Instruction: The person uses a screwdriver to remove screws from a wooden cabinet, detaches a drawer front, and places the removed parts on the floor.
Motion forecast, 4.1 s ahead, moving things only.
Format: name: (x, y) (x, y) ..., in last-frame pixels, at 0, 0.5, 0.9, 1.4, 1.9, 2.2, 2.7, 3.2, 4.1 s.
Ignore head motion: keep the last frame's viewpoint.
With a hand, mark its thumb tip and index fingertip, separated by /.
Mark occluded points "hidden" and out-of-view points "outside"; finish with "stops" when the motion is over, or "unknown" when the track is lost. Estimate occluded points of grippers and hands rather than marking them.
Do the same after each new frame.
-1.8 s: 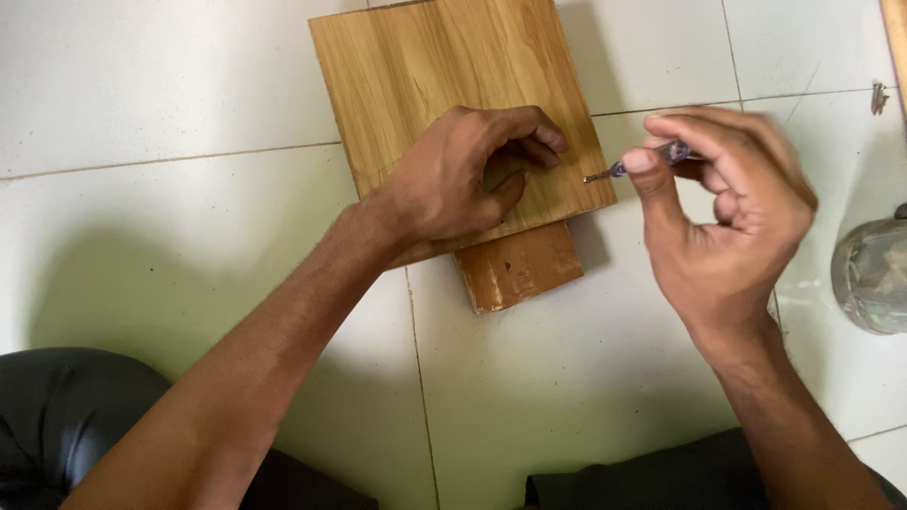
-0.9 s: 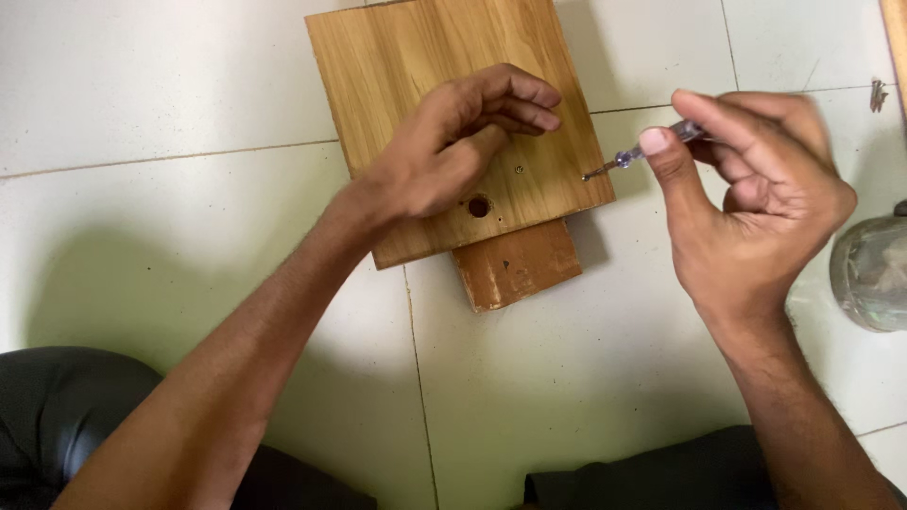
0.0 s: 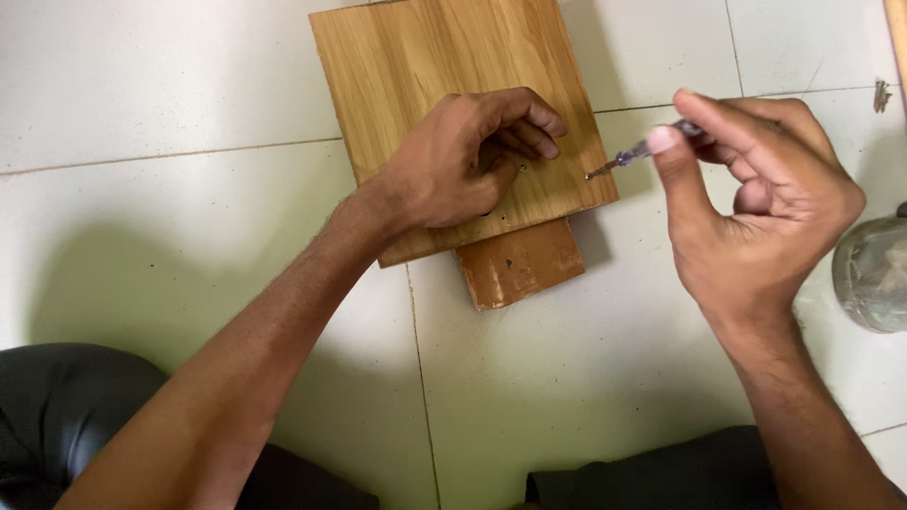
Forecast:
small screwdriver with clear purple handle: (642, 149) (651, 139) (644, 156) (639, 172) (634, 185) (660, 181) (662, 175) (882, 118) hidden
small metal screw: (590, 176) (588, 177) (585, 176) (584, 175) (591, 176) (603, 167) (597, 145) (803, 77) (900, 66)
left hand: (489, 167)/(553, 136) (495, 169)/(552, 137) (495, 167)/(552, 135) (496, 175)/(549, 138) (497, 172)/(552, 138) (499, 174)/(552, 139) (497, 169)/(551, 138) (526, 159)/(553, 140) (520, 164)/(533, 145)
right hand: (664, 134)/(685, 106) (687, 129)/(715, 80) (641, 146)/(635, 135) (590, 184)/(604, 175) (607, 188)/(606, 185) (618, 168)/(615, 178) (595, 157)/(607, 142) (803, 94)/(814, 81) (903, 83)/(901, 67)

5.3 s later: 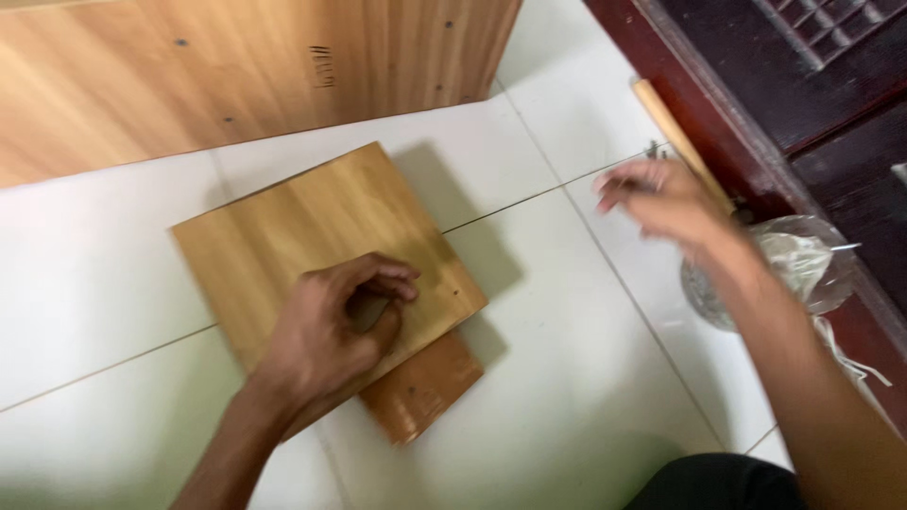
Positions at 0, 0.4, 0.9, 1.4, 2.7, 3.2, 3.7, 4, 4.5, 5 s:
small screwdriver with clear purple handle: hidden (542, 372) (537, 428) (582, 442) (593, 358) (668, 420) (698, 391) (689, 364) hidden hidden
square wooden drawer front: (329, 276) (348, 281) (363, 298) (212, 268) (481, 344) (544, 387) (596, 357) (598, 328) (569, 275) (546, 245)
small metal screw: hidden hidden hidden hidden hidden hidden hidden (587, 300) (584, 250) (577, 241)
left hand: (387, 311)/(406, 282) (361, 298)/(374, 270) (409, 407)/(379, 316) (198, 399)/(160, 349) (447, 343)/(450, 290) (511, 365)/(507, 343) (590, 322)/(557, 323) (580, 316)/(572, 265) (573, 264)/(556, 257) (573, 265)/(566, 227)
right hand: (613, 195)/(605, 190) (462, 313)/(475, 322) (481, 310)/(495, 323) (494, 334)/(474, 323) (507, 315)/(494, 281) (573, 374)/(563, 330) (626, 340)/(623, 298) (611, 323)/(612, 285) (614, 284)/(611, 258) (644, 271)/(647, 235)

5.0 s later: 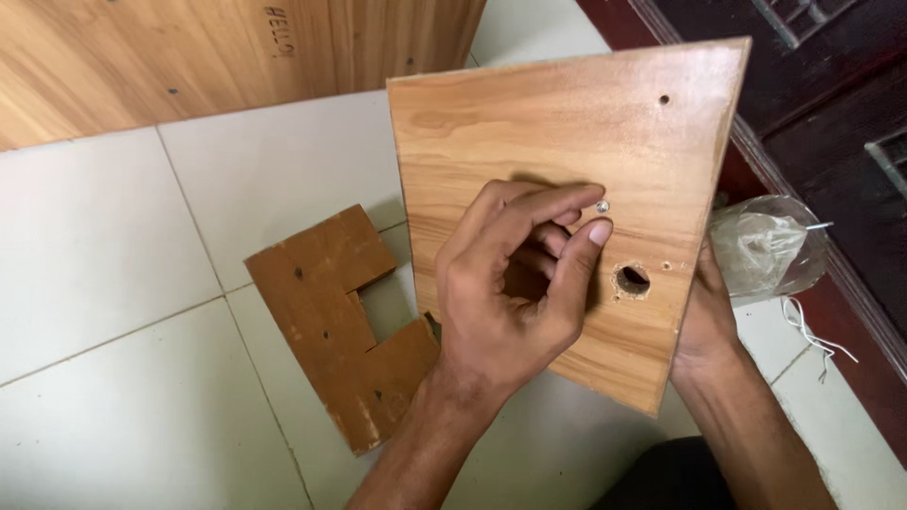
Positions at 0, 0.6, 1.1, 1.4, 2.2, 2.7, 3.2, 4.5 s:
square wooden drawer front: (564, 213) (574, 226) (594, 239) (600, 246) (556, 223) (564, 226) (563, 222) (546, 212)
small metal screw: (602, 205) (599, 201) hidden hidden hidden (566, 194) hidden (567, 178)
left hand: (600, 230)/(592, 190) (594, 207)/(582, 194) (595, 212)/(572, 190) (579, 205)/(564, 195) (578, 189)/(562, 180) (574, 189)/(561, 186) (584, 197)/(560, 200) (569, 205)/(564, 160)
right hand: (645, 240)/(644, 205) (632, 247)/(615, 245) (616, 263)/(611, 242) (610, 258)/(607, 230) (646, 221)/(616, 206) (648, 217)/(613, 207) (634, 232)/(613, 211) unknown

